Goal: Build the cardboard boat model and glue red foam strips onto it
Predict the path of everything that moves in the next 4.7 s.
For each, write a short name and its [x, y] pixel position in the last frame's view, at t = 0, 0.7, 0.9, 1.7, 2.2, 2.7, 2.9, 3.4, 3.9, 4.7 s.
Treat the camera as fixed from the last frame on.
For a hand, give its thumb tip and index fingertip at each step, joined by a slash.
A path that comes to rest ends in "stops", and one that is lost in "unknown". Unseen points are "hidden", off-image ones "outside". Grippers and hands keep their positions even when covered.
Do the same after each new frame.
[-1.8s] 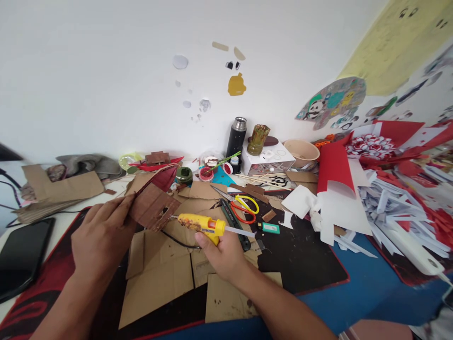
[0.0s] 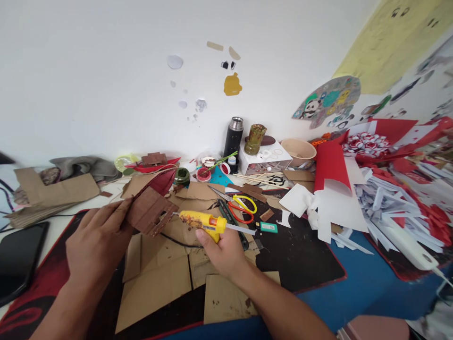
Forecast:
yellow hot glue gun: [208, 223] [209, 221] [208, 222] [210, 220] [206, 224] [208, 223] [210, 221] [212, 219] [183, 246] [65, 317]
red cardboard boat hull: [159, 182] [158, 182] [158, 182] [159, 183] [157, 182] [156, 183] [156, 183] [157, 183] [77, 189] [60, 235]
brown cardboard boat cabin: [151, 212] [150, 213] [150, 213] [152, 214] [150, 212] [150, 213] [150, 213] [151, 213] [23, 209] [13, 264]
left hand: [129, 212]/[133, 193] [126, 210]/[131, 194] [125, 210]/[131, 190] [127, 211]/[133, 196] [125, 211]/[131, 194] [127, 211]/[130, 195] [127, 212]/[132, 194] [126, 211]/[130, 197] [41, 212]/[35, 222] outside/[15, 242]
right hand: [195, 231]/[190, 223] [196, 229]/[190, 221] [195, 230]/[190, 222] [196, 228]/[191, 224] [193, 232]/[190, 224] [193, 231]/[189, 224] [195, 228]/[190, 220] [199, 224]/[194, 219] [171, 261]/[175, 256] [68, 329]/[84, 294]

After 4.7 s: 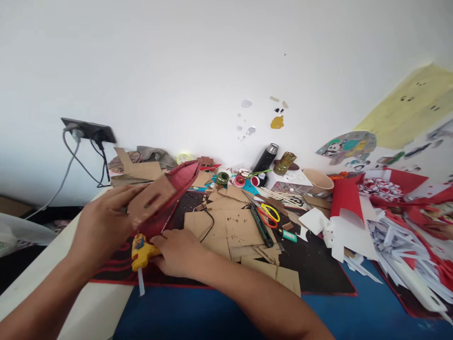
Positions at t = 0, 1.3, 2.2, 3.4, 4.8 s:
yellow hot glue gun: [142, 253] [153, 255] stops
red cardboard boat hull: [172, 192] [223, 203] [224, 222] stops
brown cardboard boat cabin: [151, 200] [227, 218] stops
left hand: [145, 198]/[150, 189] [212, 207]/[220, 205] [215, 217]/[222, 218] [220, 215]/[226, 214] [220, 215]/[224, 216]
right hand: [146, 261]/[152, 243] [237, 218]/[246, 223] [232, 208]/[236, 212] [232, 215]/[238, 220] [236, 219]/[241, 228]

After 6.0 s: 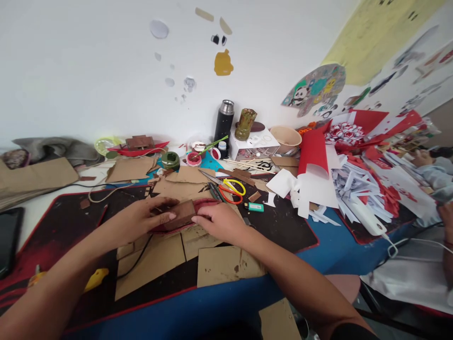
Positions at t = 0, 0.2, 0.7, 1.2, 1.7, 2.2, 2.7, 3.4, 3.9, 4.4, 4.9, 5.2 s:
red cardboard boat hull: [183, 223] [182, 223] [183, 223] [184, 222] [180, 215] [181, 214] [181, 211] [181, 211] [178, 209] [177, 204] [180, 205] [168, 217]
brown cardboard boat cabin: [179, 213] [179, 215] [179, 214] [181, 214] [177, 207] [178, 205] [179, 202] [179, 201] [176, 200] [175, 194] [186, 195] [173, 208]
left hand: [177, 212]/[180, 204] [177, 213]/[180, 204] [177, 222]/[178, 205] [168, 221]/[162, 198] [166, 220]/[162, 218] [167, 218]/[164, 218] [169, 212]/[167, 214] [168, 211]/[165, 214] [162, 209]/[160, 212] [162, 204]/[160, 208] [158, 206]/[158, 192] [152, 201]/[170, 201]
right hand: [192, 219]/[198, 225] [191, 220]/[198, 226] [191, 221]/[199, 227] [193, 218]/[201, 227] [189, 208]/[198, 219] [190, 206]/[201, 218] [191, 201]/[199, 214] [190, 201]/[194, 212] [187, 210]/[189, 214] [187, 205]/[188, 210] [197, 194]/[196, 199] [190, 205]/[198, 214]

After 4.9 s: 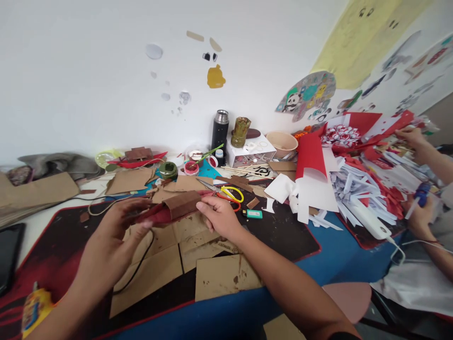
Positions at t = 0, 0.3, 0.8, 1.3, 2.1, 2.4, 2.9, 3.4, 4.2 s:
red cardboard boat hull: [177, 214] [164, 228] [167, 216] [170, 219] [171, 220] [170, 219] [172, 220] [161, 233] [172, 211]
brown cardboard boat cabin: [183, 205] [170, 219] [170, 211] [180, 213] [179, 217] [179, 217] [180, 217] [170, 222] [181, 206]
left hand: [154, 217]/[155, 203] [148, 212]/[167, 211] [161, 213]/[167, 201] [172, 216]/[172, 201] [171, 210]/[173, 195] [170, 211]/[173, 195] [173, 212]/[175, 197] [164, 204]/[174, 209] [170, 209]/[169, 195]
right hand: [193, 203]/[193, 208] [187, 214]/[195, 223] [192, 204]/[188, 195] [172, 237]/[178, 192] [179, 237]/[179, 196] [180, 236]/[179, 196] [178, 238]/[179, 197] [182, 219]/[183, 214] [187, 210]/[189, 220]

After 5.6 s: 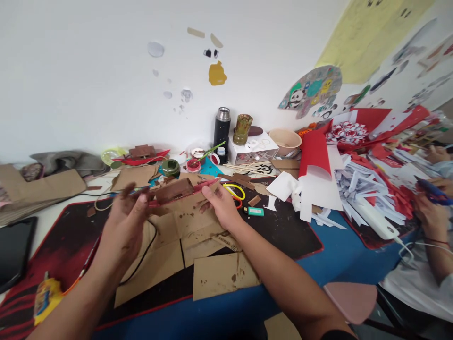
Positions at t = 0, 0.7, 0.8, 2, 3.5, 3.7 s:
red cardboard boat hull: [176, 196] [188, 205] [189, 205] [183, 221] [178, 227] [184, 214]
brown cardboard boat cabin: [173, 191] [181, 202] [182, 202] [173, 225] [170, 228] [175, 209]
left hand: [146, 194]/[133, 177] [185, 216]/[184, 190] [187, 218]/[187, 193] [185, 209]/[190, 215] [184, 209]/[185, 209] [171, 219]/[178, 191]
right hand: [201, 186]/[198, 186] [197, 196]/[197, 194] [196, 196]/[197, 194] [189, 207]/[194, 204] [193, 203]/[195, 206] [205, 194]/[201, 198]

